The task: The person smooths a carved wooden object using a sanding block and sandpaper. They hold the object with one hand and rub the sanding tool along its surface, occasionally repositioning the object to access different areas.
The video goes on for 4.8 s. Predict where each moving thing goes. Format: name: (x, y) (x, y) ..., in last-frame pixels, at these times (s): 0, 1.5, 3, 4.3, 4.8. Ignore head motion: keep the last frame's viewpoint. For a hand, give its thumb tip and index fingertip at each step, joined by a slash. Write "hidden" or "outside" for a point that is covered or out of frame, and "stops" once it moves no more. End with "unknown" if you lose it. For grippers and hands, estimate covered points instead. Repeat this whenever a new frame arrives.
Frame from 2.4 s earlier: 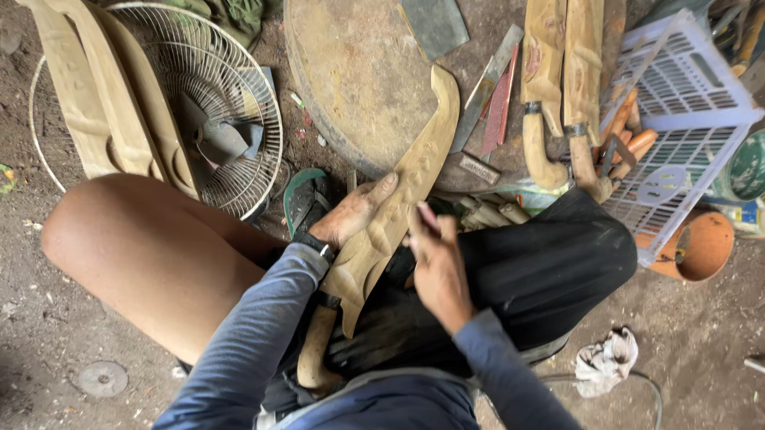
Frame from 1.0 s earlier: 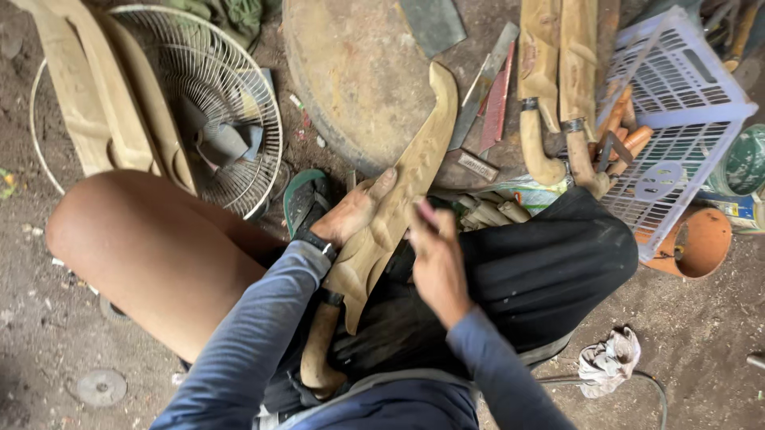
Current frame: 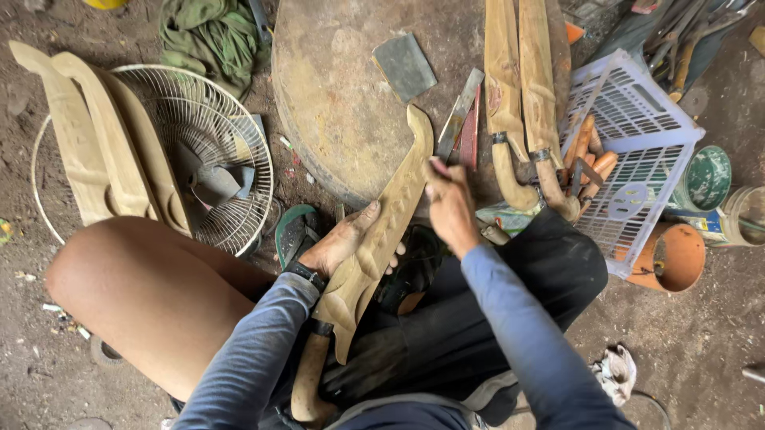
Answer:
carved wooden sheath: (385, 232) (363, 224) stops
red sandpaper: (438, 167) (455, 130) stops
gray sandpaper: (405, 67) (384, 172) (361, 242) (390, 114) (381, 120)
left hand: (376, 200)/(398, 227) (347, 195)/(370, 212) (350, 198)/(374, 213) (371, 221)/(381, 219) (367, 220)/(381, 214)
right hand: (430, 199)/(421, 169) (390, 209)/(399, 182) (377, 263)/(382, 226) (398, 136)/(402, 121) (396, 149)/(404, 120)

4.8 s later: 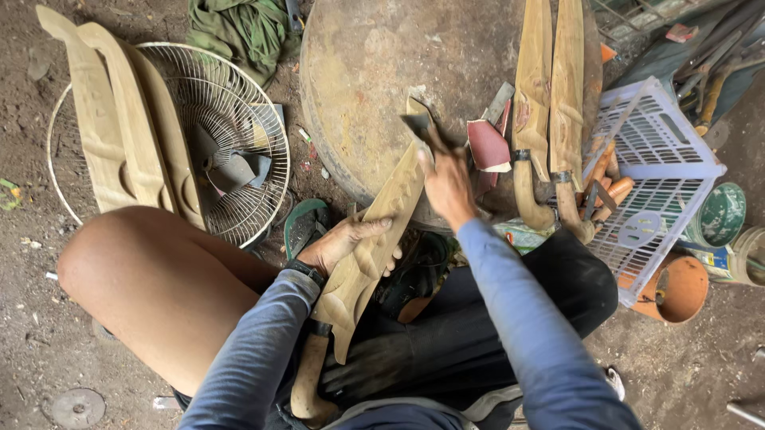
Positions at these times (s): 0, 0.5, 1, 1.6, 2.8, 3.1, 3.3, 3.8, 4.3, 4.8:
red sandpaper: (488, 146) (488, 146) (488, 146) (488, 146) (488, 146) (471, 139) (463, 156) (425, 198) (429, 209) (444, 179)
gray sandpaper: (417, 127) (422, 136) (419, 170) (489, 98) (450, 171) stops
right hand: (420, 153)/(431, 125) (419, 162)/(432, 136) (411, 211)/(417, 188) (477, 120)/(465, 133) (466, 168)/(492, 124) (474, 159)/(490, 126) (467, 165)/(479, 137) (414, 216)/(423, 179) (417, 246)/(422, 196) (429, 225)/(426, 177)

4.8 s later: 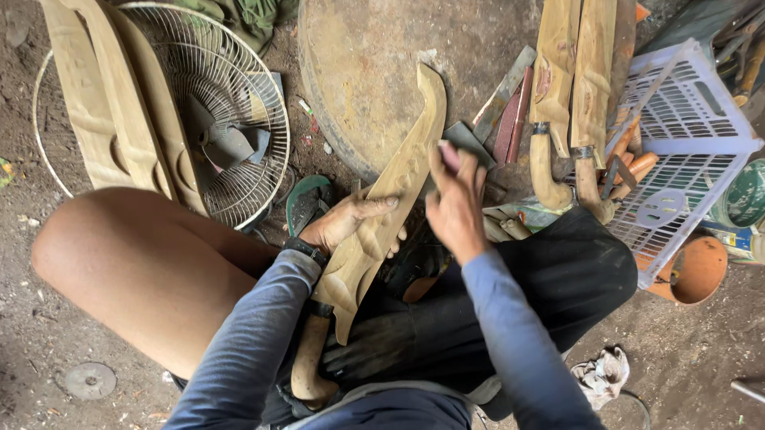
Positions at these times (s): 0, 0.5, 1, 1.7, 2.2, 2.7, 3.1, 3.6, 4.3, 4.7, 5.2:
carved wooden sheath: (390, 201) (389, 205) (386, 217) (388, 209) (385, 212) (388, 211) (385, 210) (383, 213) (389, 210) stops
red sandpaper: (448, 156) (445, 158) (430, 191) (441, 170) (450, 116) (454, 96) (440, 164) (437, 177) (443, 170) (438, 173) (412, 238)
left hand: (391, 204)/(404, 204) (388, 207)/(400, 203) (391, 209)/(402, 197) (392, 204)/(406, 204) (390, 205)/(405, 204) (390, 207)/(404, 207) (387, 205)/(402, 202) (391, 207)/(403, 193) (390, 192)/(408, 183) (391, 190)/(411, 185) (382, 187)/(398, 193)
right hand: (432, 205)/(430, 154) (428, 204)/(427, 151) (422, 229)/(416, 176) (440, 209)/(425, 160) (451, 163)/(432, 114) (458, 137)/(437, 103) (446, 204)/(422, 161) (439, 215)/(420, 172) (444, 207)/(422, 167) (440, 211)/(418, 166) (422, 268)/(394, 227)

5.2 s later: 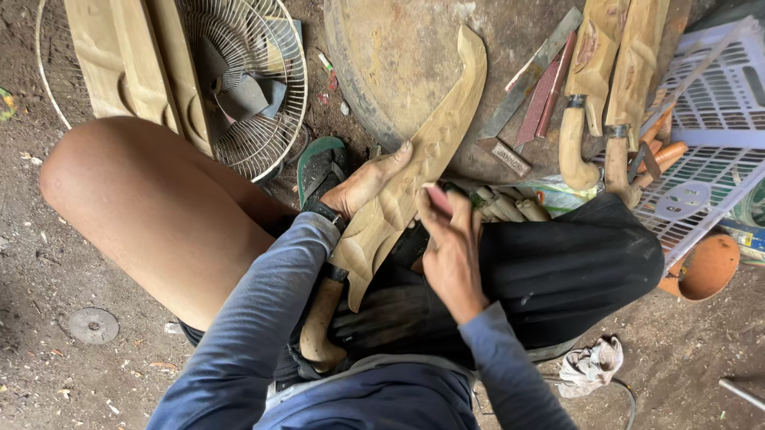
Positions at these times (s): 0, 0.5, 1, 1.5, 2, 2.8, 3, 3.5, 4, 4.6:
carved wooden sheath: (416, 167) (416, 165) (417, 172) (416, 167) (420, 163) (399, 156) (398, 152) (397, 150) (394, 158) (390, 159)
red sandpaper: (438, 198) (425, 212) (430, 206) (443, 138) (426, 172) (513, 99) (523, 108) stops
left hand: (407, 144)/(419, 155) (394, 139)/(420, 158) (403, 149)/(436, 167) (401, 145)/(434, 168) (405, 157)/(434, 155) (384, 127)/(419, 154) (379, 124)/(412, 157) (373, 122)/(412, 150) (369, 129)/(407, 153) (379, 137)/(408, 138)
right hand: (441, 232)/(418, 186) (424, 258)/(406, 215) (433, 245)/(419, 189) (457, 179)/(428, 136) (439, 216)/(408, 167) (486, 131)/(503, 85) (457, 173)/(457, 169) (381, 205)/(384, 192) (401, 200)/(398, 201) (396, 168)/(401, 129)

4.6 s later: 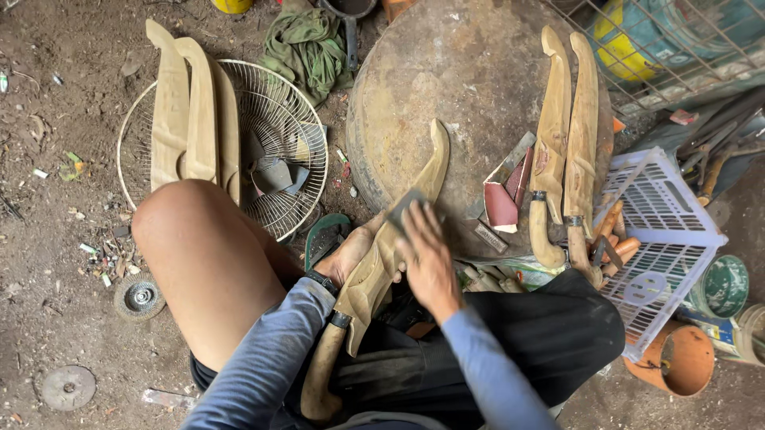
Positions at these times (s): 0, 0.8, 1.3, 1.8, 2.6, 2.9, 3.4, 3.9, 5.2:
gray sandpaper: (409, 209) (429, 179) (426, 201) (441, 177) (418, 246) (449, 159) (429, 230) (437, 197) (438, 181)
left hand: (387, 217)/(410, 220) (384, 211)/(412, 229) (385, 211)/(411, 230) (388, 209)/(412, 236) (394, 207)/(416, 231) (395, 206)/(412, 234) (396, 207)/(418, 242) (393, 200)/(419, 231) (390, 208)/(415, 238)
right hand: (400, 242)/(406, 212) (421, 196)/(417, 188) (420, 221)/(423, 201) (429, 185)/(435, 168) (419, 254)/(417, 235) (446, 167)/(452, 167) (423, 245)/(430, 224) (429, 214)/(443, 198) (436, 201)/(443, 180)

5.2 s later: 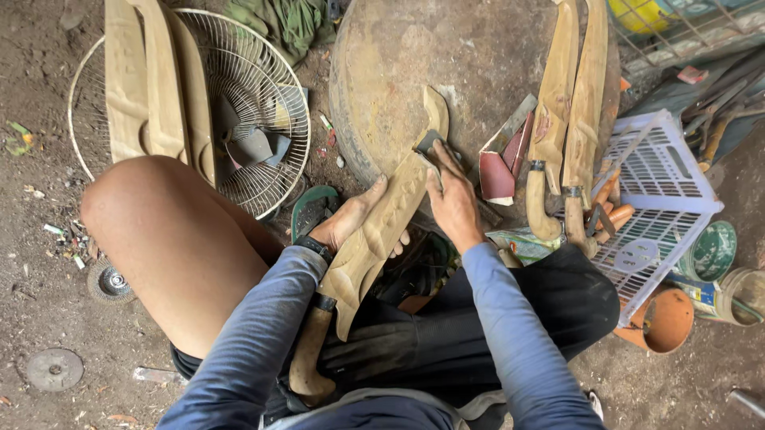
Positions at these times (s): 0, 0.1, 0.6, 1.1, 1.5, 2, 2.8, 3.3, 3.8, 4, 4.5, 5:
carved wooden sheath: (390, 214) (389, 214) (392, 208) (392, 209) (394, 220) (402, 211) (424, 169) (418, 155) (411, 156) (424, 84) outside hidden
machete with curved wooden handle: (308, 348) (308, 347) (309, 344) (311, 348) (312, 348) (323, 345) (335, 295) (334, 286) (340, 287) (360, 274) (404, 189) (486, 257)
gray sandpaper: (432, 148) (430, 151) (429, 153) (399, 228) (445, 192) (443, 219) (434, 200) (386, 224) (461, 195) (459, 160) (466, 153) (466, 153)
left hand: (380, 178)/(407, 209) (381, 178)/(407, 210) (384, 178)/(409, 208) (385, 179)/(396, 189) (380, 186)/(415, 212) (375, 203)/(415, 235) (349, 208)/(386, 249) (346, 202)/(382, 251) (346, 202)/(383, 241) (366, 205)/(391, 191) (404, 32)/(421, 60) unknown
right hand: (429, 169)/(436, 146) (427, 170)/(432, 154) (426, 179)/(439, 158) (391, 253)/(398, 225) (446, 208)/(451, 209) (441, 232)/(443, 218) (421, 232)/(422, 198) (411, 232)/(398, 197) (451, 213)/(449, 205) (434, 200)/(468, 157) (397, 210)/(430, 172) (471, 266)/(483, 252)

